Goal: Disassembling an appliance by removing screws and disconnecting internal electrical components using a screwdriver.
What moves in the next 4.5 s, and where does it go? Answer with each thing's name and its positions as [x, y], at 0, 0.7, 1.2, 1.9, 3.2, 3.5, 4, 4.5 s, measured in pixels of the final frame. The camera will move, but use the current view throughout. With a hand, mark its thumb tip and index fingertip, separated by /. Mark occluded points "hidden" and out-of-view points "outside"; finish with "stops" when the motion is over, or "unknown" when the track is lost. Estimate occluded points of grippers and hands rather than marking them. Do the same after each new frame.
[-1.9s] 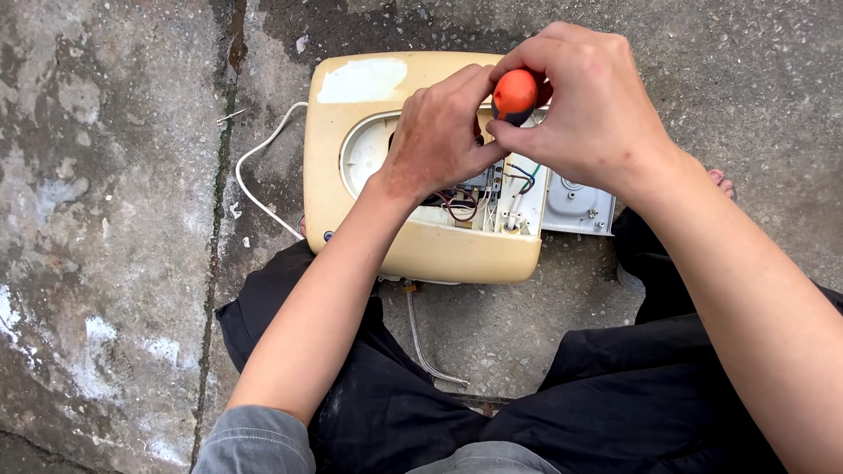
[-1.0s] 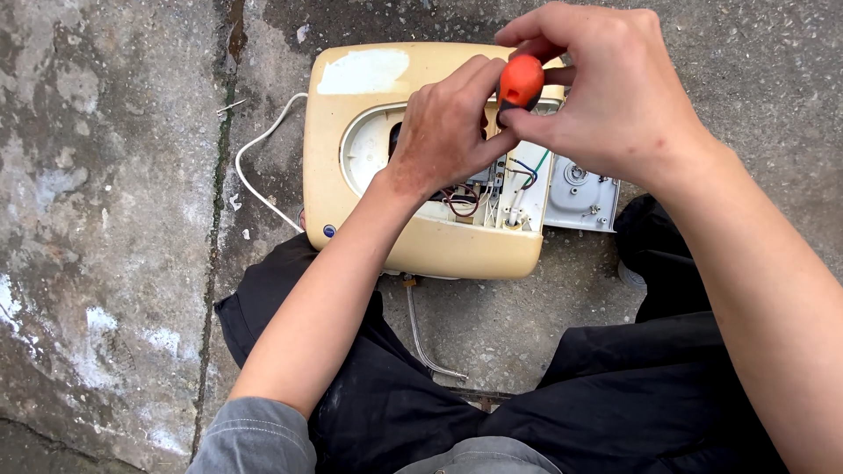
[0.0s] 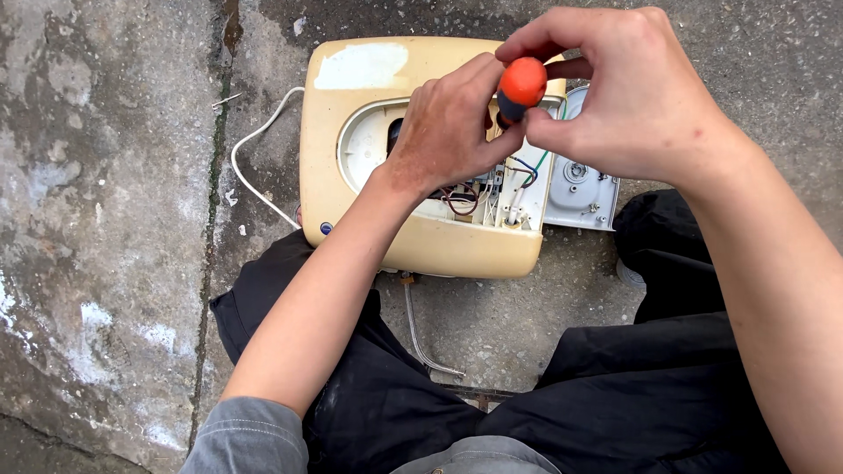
orange and blue screwdriver: [519, 91] [526, 79] [485, 47] [426, 34] [316, 53] [314, 62] [272, 94] [252, 207]
left hand: [518, 124]/[518, 82] [510, 117]/[506, 94] [504, 82]/[490, 54] [454, 59]/[431, 43] [363, 80]/[340, 63] [357, 89]/[337, 74] [314, 115]/[289, 111] [297, 210]/[272, 210]
right hand: [540, 111]/[512, 56] [517, 112]/[506, 25] [539, 135]/[535, 119] [522, 144]/[514, 140] [556, 154]/[560, 156] [603, 97]/[606, 95] [491, 183]/[494, 121] [491, 178]/[488, 114]

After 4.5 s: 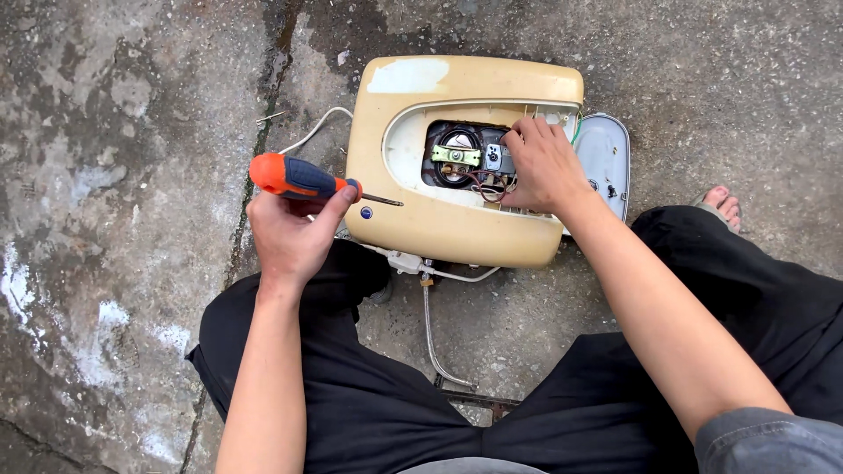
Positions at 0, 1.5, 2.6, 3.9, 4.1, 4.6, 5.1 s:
orange and blue screwdriver: [312, 182] [314, 129] [368, 116] [373, 116] [376, 118] [383, 115] [394, 131]
left hand: [350, 189]/[328, 187] [344, 146]/[326, 141] [392, 139]/[376, 133] [395, 140]/[380, 130] [396, 140]/[382, 130] [400, 142]/[388, 133] [411, 151]/[399, 137]
right hand: [507, 199]/[509, 142] [460, 174]/[457, 168] [474, 182]/[473, 184] [482, 186]/[482, 187] [483, 182]/[481, 171] [471, 190]/[466, 182] [468, 177]/[473, 184]

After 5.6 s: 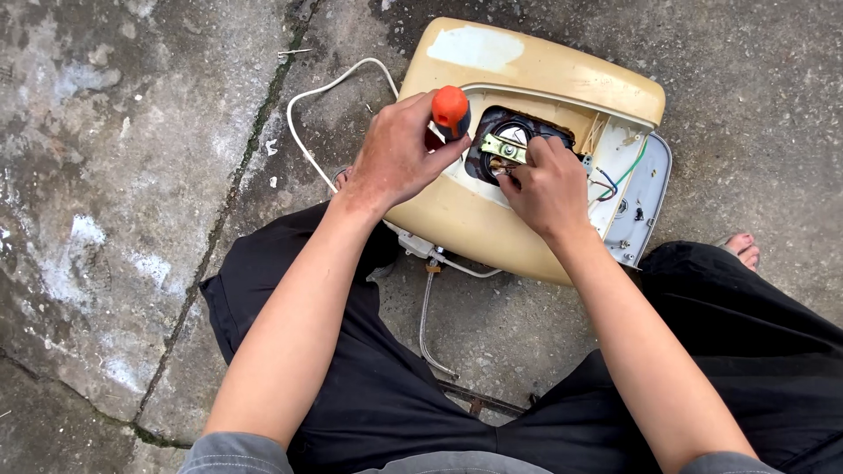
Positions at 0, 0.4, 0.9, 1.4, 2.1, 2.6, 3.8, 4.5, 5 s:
grey thermostat with wires: [578, 161] [578, 161] [578, 161] [578, 161] [578, 161] [578, 161] [578, 161] [564, 163] [552, 152]
right hand: [508, 170]/[519, 175] [493, 168]/[496, 166] [496, 168]/[498, 168] [508, 179]/[509, 171] [516, 177]/[517, 177] [518, 188]/[521, 185] [573, 214]/[576, 142] [561, 186]/[570, 151] [542, 147]/[542, 116]

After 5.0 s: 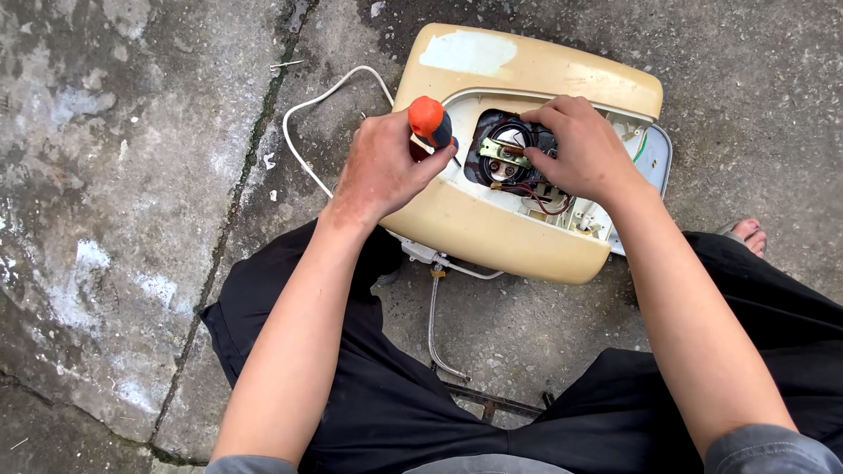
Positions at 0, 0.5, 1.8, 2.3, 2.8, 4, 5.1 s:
orange and blue screwdriver: [432, 125] [432, 128] [438, 122] [445, 120] [451, 113] [393, 143] [442, 127]
grey thermostat with wires: [544, 161] [534, 176] [543, 158] [553, 160] [562, 150] [638, 154] [629, 168]
left hand: [445, 149]/[434, 145] [439, 150]/[429, 145] [446, 146]/[434, 144] [451, 151]/[441, 142] [458, 146]/[449, 137] [417, 168]/[410, 145] [453, 151]/[443, 142]
right hand: [534, 154]/[533, 122] [525, 137]/[521, 131] [546, 122]/[539, 118] [558, 181]/[557, 140] [551, 170]/[570, 134] [623, 159]/[645, 164] unknown

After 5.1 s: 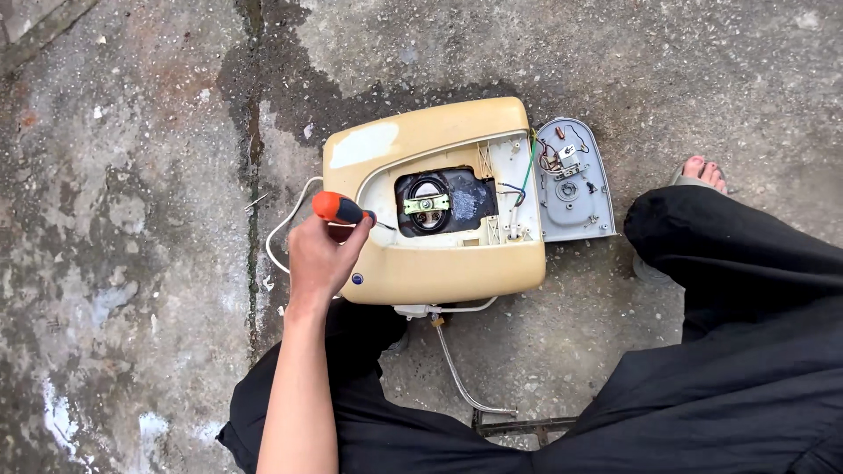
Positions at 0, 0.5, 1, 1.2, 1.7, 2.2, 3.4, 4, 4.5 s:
orange and blue screwdriver: [346, 212] [344, 212] [339, 207] [329, 200] [339, 202] [316, 227] [303, 346] [337, 314] [358, 279]
left hand: [362, 227]/[353, 222] [361, 228]/[352, 225] [354, 224]/[346, 222] [351, 218]/[343, 216] [360, 214]/[351, 217] [327, 225]/[320, 208] [322, 353]/[310, 340] [320, 353]/[329, 347] [312, 352]/[302, 330]

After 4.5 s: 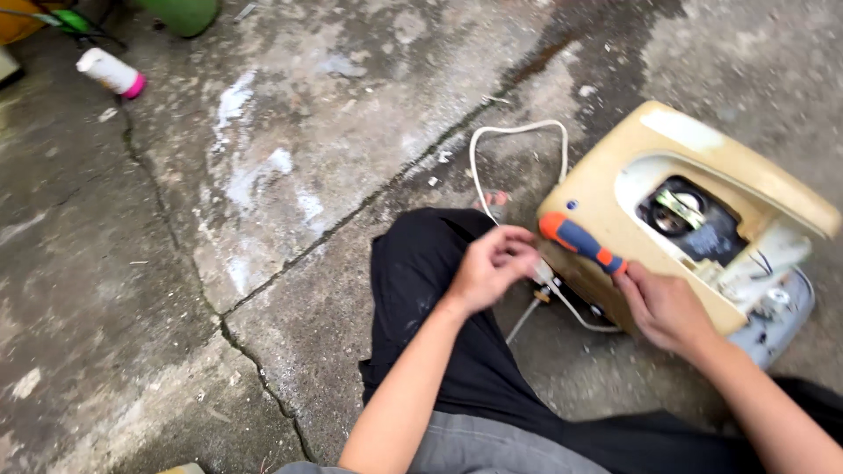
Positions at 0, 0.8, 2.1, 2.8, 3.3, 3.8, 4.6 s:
orange and blue screwdriver: [586, 246] [651, 241] [654, 287] [648, 184] [646, 173] [646, 171] [651, 167]
left hand: [527, 260]/[529, 238] [510, 249]/[512, 252] [657, 277]/[654, 267] [648, 191]/[644, 173] [647, 179]/[643, 160] [648, 177]/[643, 159] [663, 171]/[644, 158]
right hand: [624, 281]/[621, 283] [683, 272]/[689, 283] [675, 336]/[674, 345] [695, 385]/[723, 353] [698, 388]/[726, 359] [707, 313]/[719, 298] [674, 243]/[671, 237]

